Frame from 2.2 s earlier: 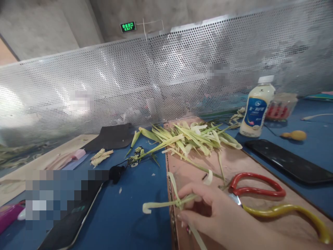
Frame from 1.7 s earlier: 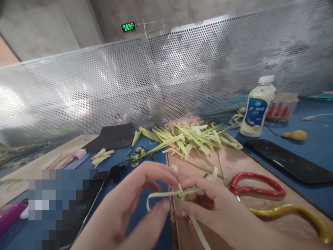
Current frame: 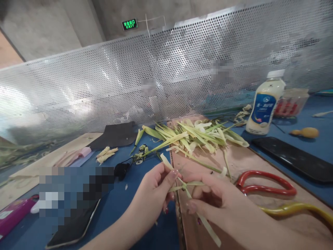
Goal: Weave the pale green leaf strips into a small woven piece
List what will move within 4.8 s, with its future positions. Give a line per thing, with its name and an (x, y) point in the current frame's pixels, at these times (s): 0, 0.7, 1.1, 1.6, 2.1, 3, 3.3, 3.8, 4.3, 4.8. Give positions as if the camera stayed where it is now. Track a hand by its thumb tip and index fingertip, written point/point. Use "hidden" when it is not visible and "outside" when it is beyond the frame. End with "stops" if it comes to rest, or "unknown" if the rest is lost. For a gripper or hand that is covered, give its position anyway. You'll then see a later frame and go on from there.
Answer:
pale green woven leaf strips: (184, 186) (187, 189) (188, 197) (193, 205) (185, 190) (186, 191) (190, 192) (188, 193) (187, 205) (193, 213)
left hand: (181, 170)/(178, 180) (193, 185)/(186, 188) (193, 186)/(191, 196) (199, 196)/(193, 204) (186, 174)/(183, 188) (184, 177)/(184, 173) (191, 192)/(187, 176) (186, 188)/(185, 167) (192, 186)/(191, 197) (199, 196)/(196, 206)
right hand: (186, 201)/(178, 186) (191, 184)/(188, 190) (191, 188)/(190, 194) (193, 188)/(191, 195) (194, 185)/(184, 171) (193, 190)/(182, 175) (205, 169)/(192, 165) (198, 189)/(193, 197) (205, 216)/(188, 211) (207, 234)/(198, 243)

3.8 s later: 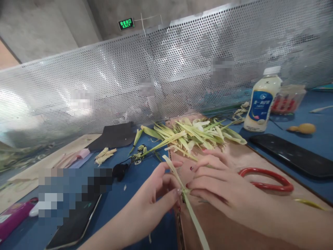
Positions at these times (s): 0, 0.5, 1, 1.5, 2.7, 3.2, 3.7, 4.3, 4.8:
pale green woven leaf strips: (184, 192) (184, 204) (190, 212) (192, 216) (191, 218) (191, 222) (191, 223) (193, 228) (194, 227)
left hand: (182, 188)/(181, 166) (188, 185)/(187, 196) (194, 195)/(193, 205) (193, 192)/(195, 195) (196, 201)/(204, 191) (196, 202)/(197, 194) (197, 200)/(194, 202) (197, 201)/(192, 210) (187, 220)/(180, 236)
right hand: (195, 188)/(189, 196) (201, 215)/(185, 210) (204, 233)/(195, 241) outside/(190, 244) (210, 236)/(196, 217) (204, 220)/(202, 217) (201, 244)/(198, 240) outside (203, 242)/(197, 242)

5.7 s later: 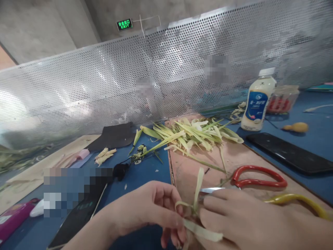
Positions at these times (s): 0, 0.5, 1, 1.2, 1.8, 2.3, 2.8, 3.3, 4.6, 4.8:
pale green woven leaf strips: (194, 212) (190, 205) (189, 204) (189, 205) (190, 204) (188, 203) (187, 203) (187, 201) (189, 208) (187, 201)
left hand: (186, 225)/(180, 216) (182, 203)/(176, 208) (188, 221)/(181, 209) (192, 220)/(184, 208) (192, 220)/(187, 204) (195, 213)/(186, 197) (195, 210)/(186, 195) (193, 206)/(186, 193) (193, 227)/(195, 211) (191, 218)/(191, 198)
right hand: (204, 233)/(201, 234) (201, 224)/(196, 220) (205, 220)/(194, 219) (206, 220)/(196, 222) (206, 225)/(191, 223) (201, 219)/(193, 214) (190, 225)/(198, 220) (190, 217)/(198, 217) (196, 236)/(191, 236) (197, 213)/(194, 222)

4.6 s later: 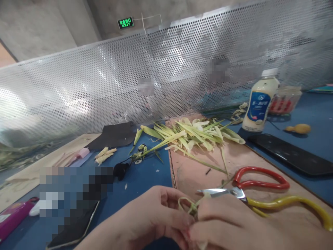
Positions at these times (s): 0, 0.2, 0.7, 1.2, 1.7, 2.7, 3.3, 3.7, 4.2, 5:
pale green woven leaf strips: (191, 209) (190, 203) (182, 186) (183, 189) (181, 189) (183, 192) (191, 204) (189, 203) (183, 204) (182, 198)
left hand: (196, 229)/(198, 213) (195, 220)/(194, 200) (191, 194)/(183, 184) (193, 198)/(185, 188) (193, 196)/(184, 191) (188, 194)/(183, 193) (198, 218)/(193, 218) (197, 208)/(193, 212) (189, 199)/(183, 200) (179, 215)/(184, 217)
right hand: (200, 239)/(194, 238) (200, 215)/(198, 225) (194, 186)/(195, 195) (189, 186)/(193, 200) (188, 186)/(190, 197) (201, 198)/(186, 199) (189, 194)/(185, 199) (192, 187)/(185, 186) (195, 207)/(181, 209) (187, 203)/(201, 222)

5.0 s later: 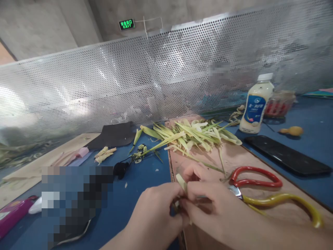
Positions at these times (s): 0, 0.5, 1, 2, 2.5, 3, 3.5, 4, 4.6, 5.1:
pale green woven leaf strips: (181, 194) (181, 190) (181, 188) (183, 202) (181, 206) (182, 204) (183, 206) (183, 199) (184, 198) (187, 201)
left hand: (178, 210)/(183, 212) (179, 214)/(183, 215) (179, 215)/(183, 217) (179, 217)/(180, 219) (184, 220)/(185, 222) (186, 219)/(181, 221) (186, 218)/(184, 219) (188, 222)/(193, 217) (184, 221)/(191, 218) (194, 210)/(195, 209)
right hand: (185, 198)/(199, 216) (183, 202)/(186, 219) (192, 207)/(189, 220) (195, 207)/(188, 217) (190, 210)/(189, 216) (193, 206)/(184, 210) (191, 204)/(188, 215) (194, 210)/(180, 214) (187, 200)/(177, 165) (188, 183)/(175, 160)

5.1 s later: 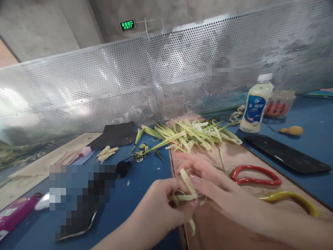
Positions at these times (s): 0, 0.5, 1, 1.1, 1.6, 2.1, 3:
pale green woven leaf strips: (188, 197) (186, 189) (184, 185) (184, 184) (185, 181) (186, 182) (186, 169)
left hand: (195, 205)/(196, 204) (193, 194)/(194, 192) (181, 177)/(187, 174) (181, 177)/(186, 172) (182, 176)/(189, 168) (185, 179)/(188, 164) (159, 162)/(164, 148)
right hand: (190, 180)/(177, 157) (195, 196)/(174, 176) (194, 187)/(177, 165) (194, 189)/(177, 165) (193, 190)/(177, 160) (189, 194)/(174, 165) (204, 182)/(185, 148)

